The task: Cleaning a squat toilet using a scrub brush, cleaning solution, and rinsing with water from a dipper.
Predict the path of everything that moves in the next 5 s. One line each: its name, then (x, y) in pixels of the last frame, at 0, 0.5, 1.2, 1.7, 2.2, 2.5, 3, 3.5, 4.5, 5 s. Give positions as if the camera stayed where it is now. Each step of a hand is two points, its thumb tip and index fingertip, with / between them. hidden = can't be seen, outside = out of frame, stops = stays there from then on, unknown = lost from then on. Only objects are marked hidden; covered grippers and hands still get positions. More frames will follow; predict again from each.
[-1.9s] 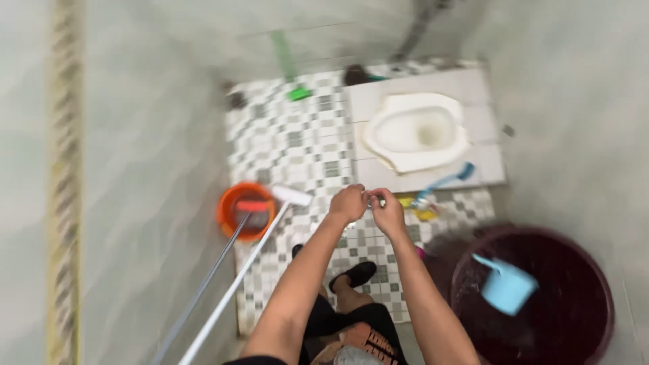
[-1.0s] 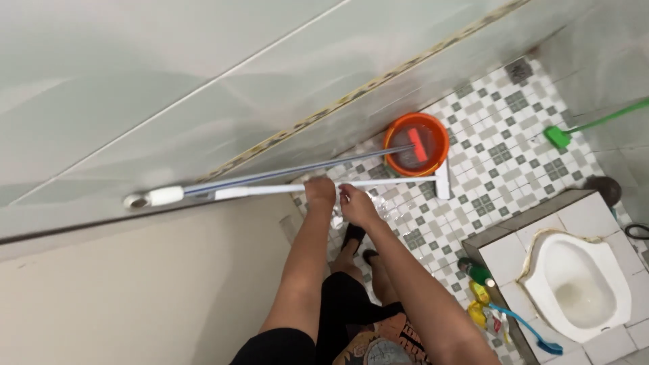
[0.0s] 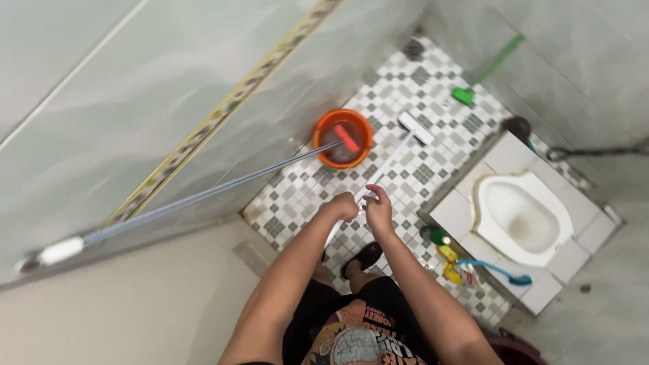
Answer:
white long-handled scrub brush: (361, 195) (461, 205) (480, 273) (607, 348) outside outside outside outside outside outside
left hand: (348, 219)/(348, 214) (451, 219)/(453, 193) (474, 257)/(461, 252) (587, 325)/(566, 311) outside/(648, 352) outside outside outside outside outside
right hand: (367, 201)/(368, 188) (449, 229)/(464, 229) (482, 323)/(493, 342) outside outside outside outside outside outside outside

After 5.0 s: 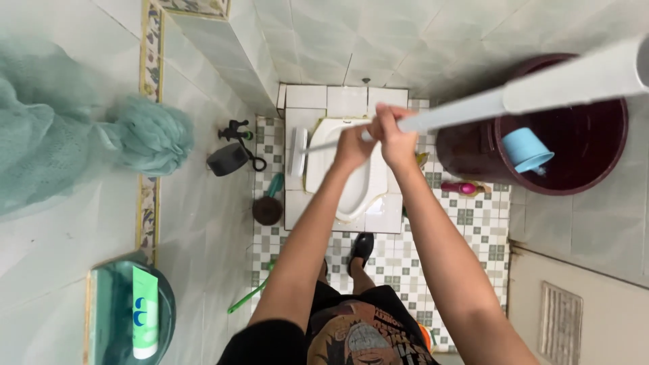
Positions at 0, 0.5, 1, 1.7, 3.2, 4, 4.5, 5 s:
white long-handled scrub brush: (418, 123) (413, 105) (403, 101) (396, 139) (380, 107) (383, 99) stops
left hand: (374, 139)/(374, 135) (375, 121)/(375, 118) (377, 124)/(377, 117) (359, 150)/(357, 152) (354, 133)/(353, 133) (360, 128)/(356, 125) stops
right hand: (381, 105)/(382, 130) (375, 92)/(376, 116) (370, 92)/(378, 111) (354, 130)/(353, 147) (340, 120)/(356, 133) (348, 93)/(355, 114) (348, 91)/(356, 110) (351, 95)/(360, 110)

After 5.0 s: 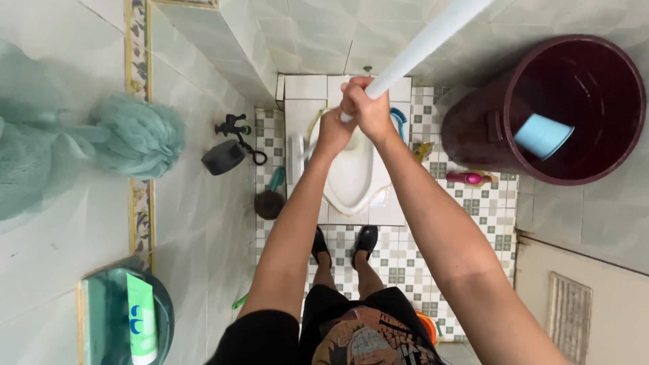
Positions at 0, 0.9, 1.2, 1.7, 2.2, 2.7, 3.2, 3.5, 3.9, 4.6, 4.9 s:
white long-handled scrub brush: (381, 85) (408, 95) (398, 87) (412, 102) (430, 91) (461, 142) (399, 184) (405, 220) (435, 279) (460, 296) (462, 295)
left hand: (358, 117)/(353, 115) (371, 122)/(368, 117) (374, 124)/(369, 122) (374, 124)/(373, 112) (390, 102)/(390, 96) (420, 122)/(422, 111) (405, 183)/(398, 167) (419, 208)/(412, 204) (449, 263)/(439, 262) (481, 286)/(464, 290) (478, 292)/(472, 289)
right hand: (344, 86)/(354, 103) (367, 97)/(376, 115) (366, 91)/(375, 105) (375, 94)/(382, 115) (400, 66)/(394, 89) (424, 108)/(421, 117) (438, 186)/(438, 214) (432, 223)/(427, 244) (453, 306)/(452, 313) (488, 341)/(489, 351) (485, 347)/(480, 352)

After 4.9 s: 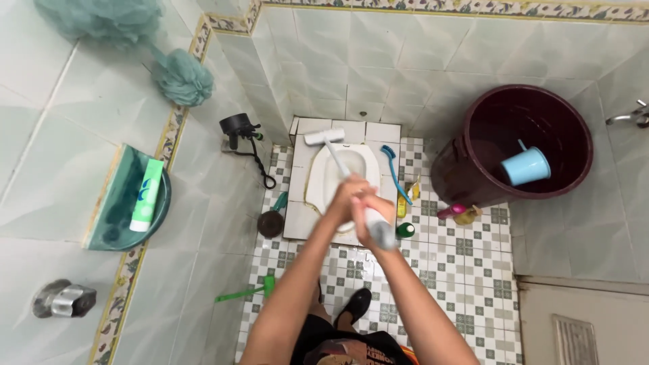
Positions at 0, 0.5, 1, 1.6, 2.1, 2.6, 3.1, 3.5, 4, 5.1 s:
white long-handled scrub brush: (349, 176) (357, 177) (365, 185) (340, 181) (315, 180) (312, 188) (312, 177) (323, 185) (355, 185) (402, 171)
left hand: (375, 195)/(373, 196) (382, 194)/(371, 201) (392, 209)/(390, 210) (365, 205)/(357, 208) (341, 203)/(333, 206) (338, 213)/(334, 215) (339, 203)/(336, 203) (356, 209)/(348, 212) (381, 211)/(376, 215) (424, 194)/(416, 198)
right hand: (355, 199)/(354, 208) (359, 205)/(362, 215) (374, 216)/(374, 223) (336, 218)/(345, 230) (308, 217)/(319, 228) (307, 230)/(317, 244) (311, 213)/(320, 226) (323, 220)/(331, 231) (365, 220)/(368, 229) (416, 198)/(418, 211)

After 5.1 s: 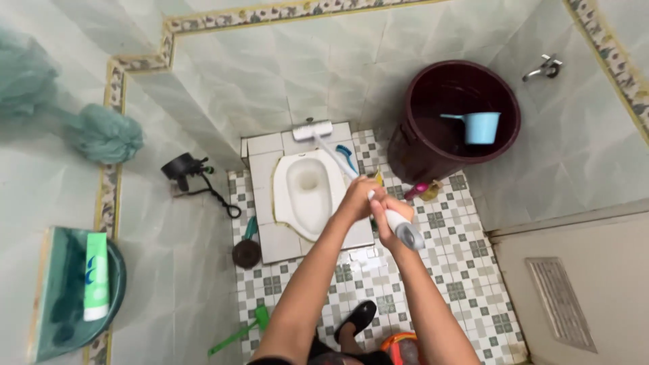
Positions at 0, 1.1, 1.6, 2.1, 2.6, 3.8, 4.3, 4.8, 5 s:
white long-handled scrub brush: (357, 178) (381, 168) (386, 193) (367, 179) (344, 182) (294, 193) (326, 160) (331, 110) (329, 114)
left hand: (383, 195)/(377, 201) (409, 189)/(401, 194) (410, 209)/(409, 213) (391, 199)/(383, 205) (375, 207)/(374, 208) (341, 200)/(335, 206) (336, 163)/(335, 155) (312, 132)/(310, 119) (306, 134)/(301, 122)
right hand: (374, 204)/(379, 216) (401, 198)/(405, 210) (402, 222)/(406, 236) (373, 214)/(384, 226) (358, 221)/(370, 231) (315, 231)/(338, 234) (331, 142)/(332, 156) (302, 106)/(311, 107) (300, 105)/(313, 121)

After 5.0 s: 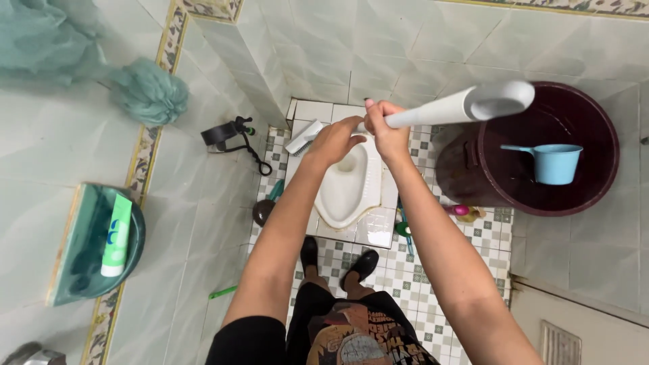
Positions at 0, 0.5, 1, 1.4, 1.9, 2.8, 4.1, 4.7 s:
white long-handled scrub brush: (400, 120) (395, 69) (370, 75) (367, 76) (379, 86) (382, 83) (387, 81) (365, 98)
left hand: (365, 135)/(364, 119) (352, 99)/(347, 89) (328, 101)/(325, 89) (325, 103)/(325, 90) (329, 101)/(328, 95) (321, 99)/(328, 91) (326, 101)/(333, 88) (318, 95)/(328, 88)
right hand: (369, 102)/(380, 124) (361, 54)/(376, 58) (329, 56)/(335, 79) (318, 65)/(321, 72) (342, 60)/(337, 81) (334, 66)/(333, 87) (339, 63)/(337, 83) (330, 67)/(327, 87)

